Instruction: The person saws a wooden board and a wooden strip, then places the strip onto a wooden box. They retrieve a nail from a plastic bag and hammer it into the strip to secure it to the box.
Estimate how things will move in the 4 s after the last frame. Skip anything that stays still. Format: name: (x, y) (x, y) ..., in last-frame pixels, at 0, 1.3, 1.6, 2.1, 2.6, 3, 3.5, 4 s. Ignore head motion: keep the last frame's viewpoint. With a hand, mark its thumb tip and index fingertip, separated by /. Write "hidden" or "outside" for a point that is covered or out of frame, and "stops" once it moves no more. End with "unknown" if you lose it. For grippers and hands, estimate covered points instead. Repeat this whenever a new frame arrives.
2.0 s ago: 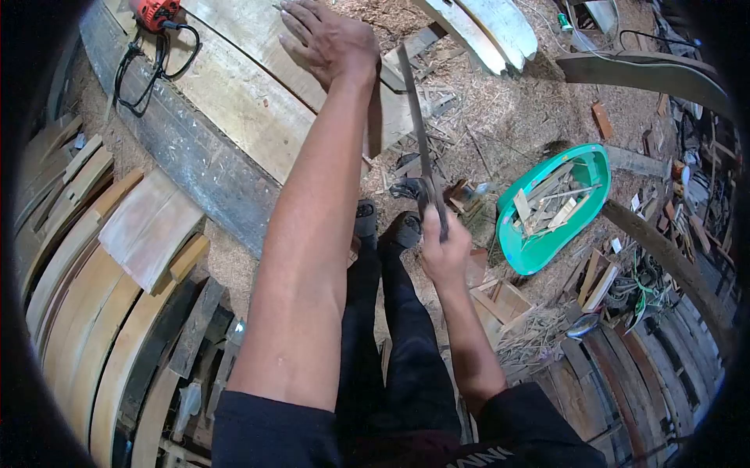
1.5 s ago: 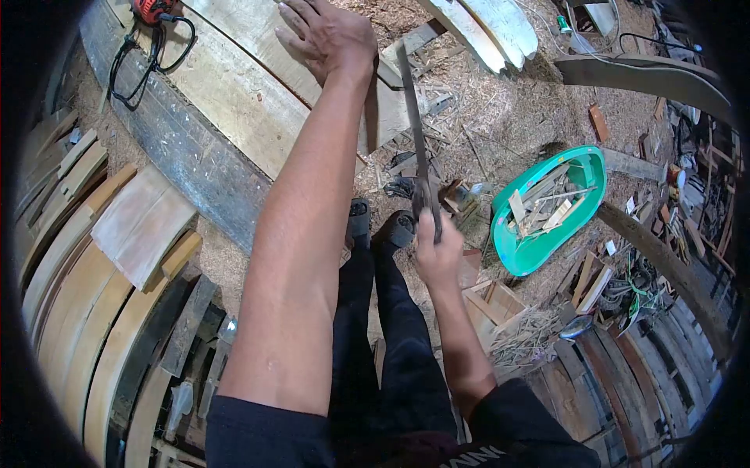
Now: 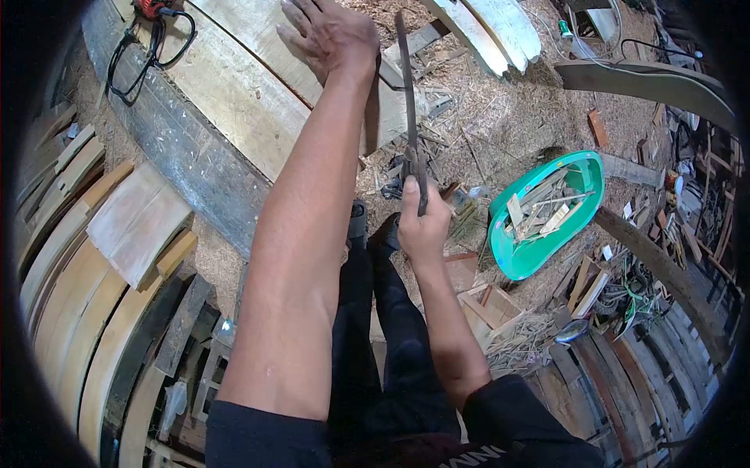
hand saw: (412, 131) (402, 205) (410, 177) (409, 196) (407, 172) (408, 198) (408, 157) (413, 200)
right hand: (409, 186)/(409, 198) (396, 259)/(397, 269) (404, 234)/(402, 240) (400, 241)/(395, 244) (402, 225)/(398, 233) (402, 242)/(397, 249) (401, 216)/(398, 227) (408, 246)/(404, 251)

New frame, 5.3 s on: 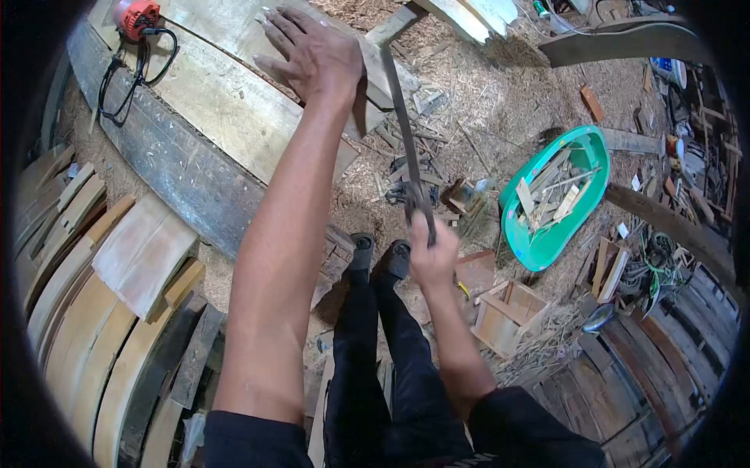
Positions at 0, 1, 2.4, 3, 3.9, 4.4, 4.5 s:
hand saw: (410, 158) (403, 137) (462, 197) (400, 170) hidden hidden hidden
pale wooden strip: (374, 94) (374, 91) (331, 133) (326, 132) outside hidden hidden
left hand: (331, 28)/(281, 9) (328, 27)/(278, 9) (278, 98)/(251, 80) (339, 168)/(318, 138) unknown
right hand: (412, 223)/(411, 226) (405, 199)/(406, 208) (411, 263)/(421, 270) (350, 213)/(369, 216) unknown

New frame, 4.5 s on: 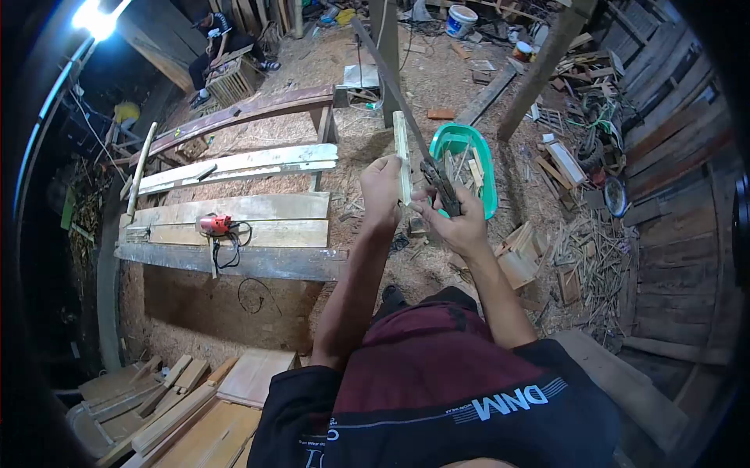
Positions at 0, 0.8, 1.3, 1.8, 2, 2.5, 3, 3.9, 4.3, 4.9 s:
hand saw: (412, 131) (633, 195) (675, 251) (673, 255) (673, 271) (594, 286) (541, 301) (526, 286) stops
pale wooden strip: (402, 158) (554, 212) (541, 254) (592, 267) (590, 256) (549, 264) (512, 282) (533, 261) (536, 258) (523, 267)
left hand: (396, 156)/(406, 160) (560, 218)/(557, 213) (543, 266)/(543, 257) (568, 283)/(571, 270) (563, 247)/(561, 240) (547, 232)/(545, 235) (519, 275)/(517, 277) (537, 257)/(537, 257) (529, 244)/(522, 241) (509, 254)/(506, 252)
right hand: (421, 206)/(433, 204) (597, 231)/(595, 222) (651, 236)/(652, 236) (628, 255)/(630, 261) (632, 272)/(632, 279) (562, 307)/(562, 313) (528, 309)/(526, 311) (538, 271)/(535, 275) (535, 258)/(535, 257) (523, 268)/(523, 266)

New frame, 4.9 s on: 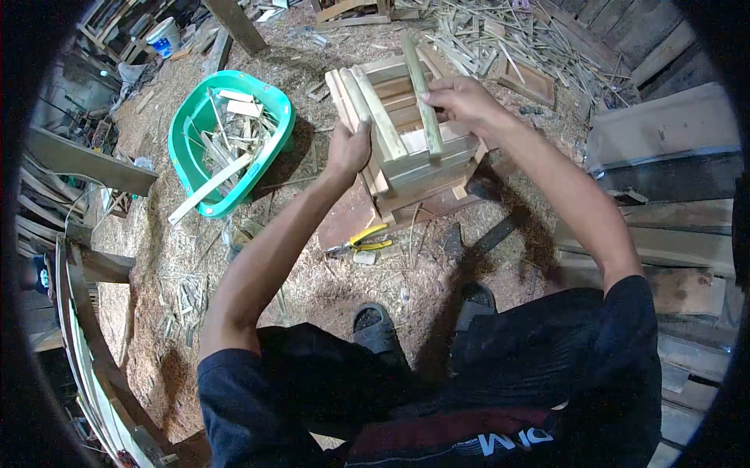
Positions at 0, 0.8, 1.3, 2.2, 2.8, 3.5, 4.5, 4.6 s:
pale wooden strip: (422, 96) (402, 121) (401, 120) (402, 120) (402, 120) (419, 134) (429, 154) (428, 153)
wooden box: (404, 138) (413, 138) (410, 138) (414, 137) (414, 137) (428, 148) (435, 162) (435, 161)
left hand: (368, 118)/(366, 123) (374, 131)/(372, 132) (373, 131)/(371, 129) (386, 129)/(366, 107) (403, 182)/(406, 152) (414, 247)/(421, 224) (420, 265)/(428, 247) (419, 264)/(429, 246)
right hand: (419, 96)/(418, 95) (400, 123)/(397, 126) (398, 122)/(397, 126) (399, 122)/(396, 124) (398, 124)/(402, 131) (423, 172)/(432, 171) (436, 194)/(444, 194) (436, 194)/(443, 193)

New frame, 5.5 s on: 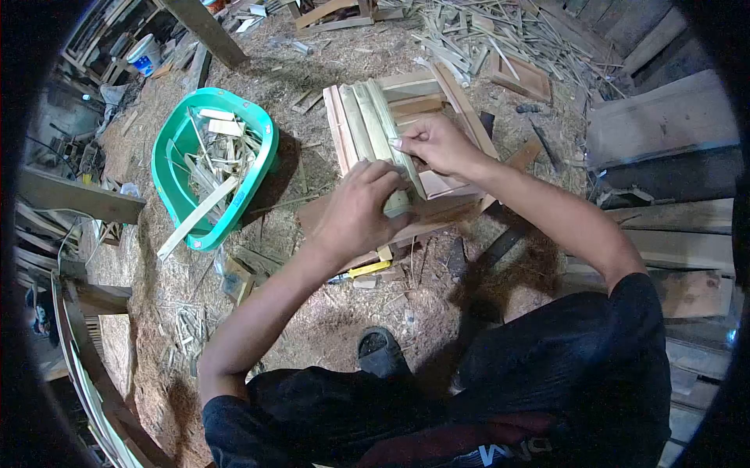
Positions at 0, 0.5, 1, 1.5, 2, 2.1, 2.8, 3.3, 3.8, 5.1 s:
pale wooden strip: (394, 138) (392, 137) (394, 138) (395, 137) (398, 81) (395, 87) (410, 217) (365, 231) (371, 229) (362, 233)
wooden box: (408, 152) (408, 151) (408, 146) (409, 160) (392, 154) (378, 143) (355, 118) (349, 114) stops
left hand: (402, 211)/(402, 187) (407, 206)/(402, 185) (405, 207)/(403, 188) (347, 167)/(355, 167) (316, 139)/(331, 140) (309, 133)/(321, 134) (302, 105)/(311, 109) (364, 265)/(363, 237) (378, 251)/(375, 227) (344, 244)/(337, 224)
right hand: (393, 145)/(399, 152) (392, 143)/(398, 151) (392, 141)/(398, 151) (391, 141)/(394, 149) (390, 81)/(394, 84) (385, 81)/(387, 84) (430, 227)/(430, 211) (389, 236)/(382, 220) (427, 229)/(418, 220) (383, 216)/(383, 211)

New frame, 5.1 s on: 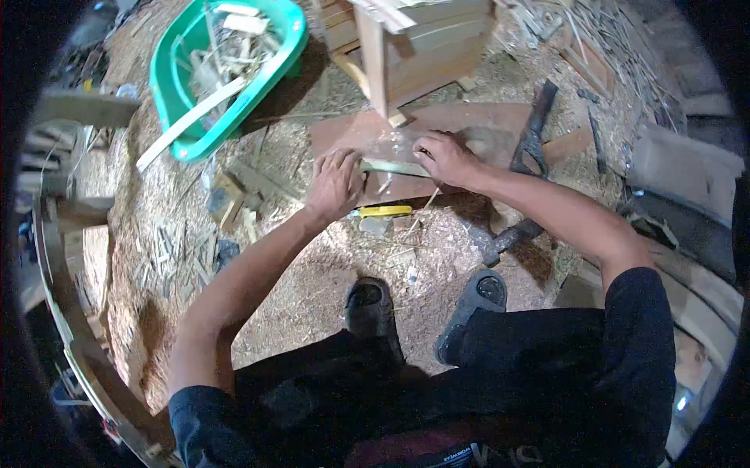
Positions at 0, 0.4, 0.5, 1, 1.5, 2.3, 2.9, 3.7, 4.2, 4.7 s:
wooden box: (404, 49) (404, 49) (404, 49) (404, 49) (404, 49) (404, 49) (404, 49) (404, 49) (398, 28) outside
left hand: (362, 178)/(358, 153) (268, 218)/(258, 205) (239, 228)/(231, 215) (222, 215)/(220, 209) (220, 213)/(217, 209) (220, 204)/(216, 197) (452, 175)/(459, 169) (434, 106)/(417, 81) outside outside
right hand: (417, 156)/(417, 150) (305, 187)/(308, 182) (259, 200)/(262, 195) (211, 202)/(208, 209) (212, 190)/(207, 202) (222, 188)/(223, 184) (515, 189)/(518, 182) (514, 135)/(525, 117) outside outside

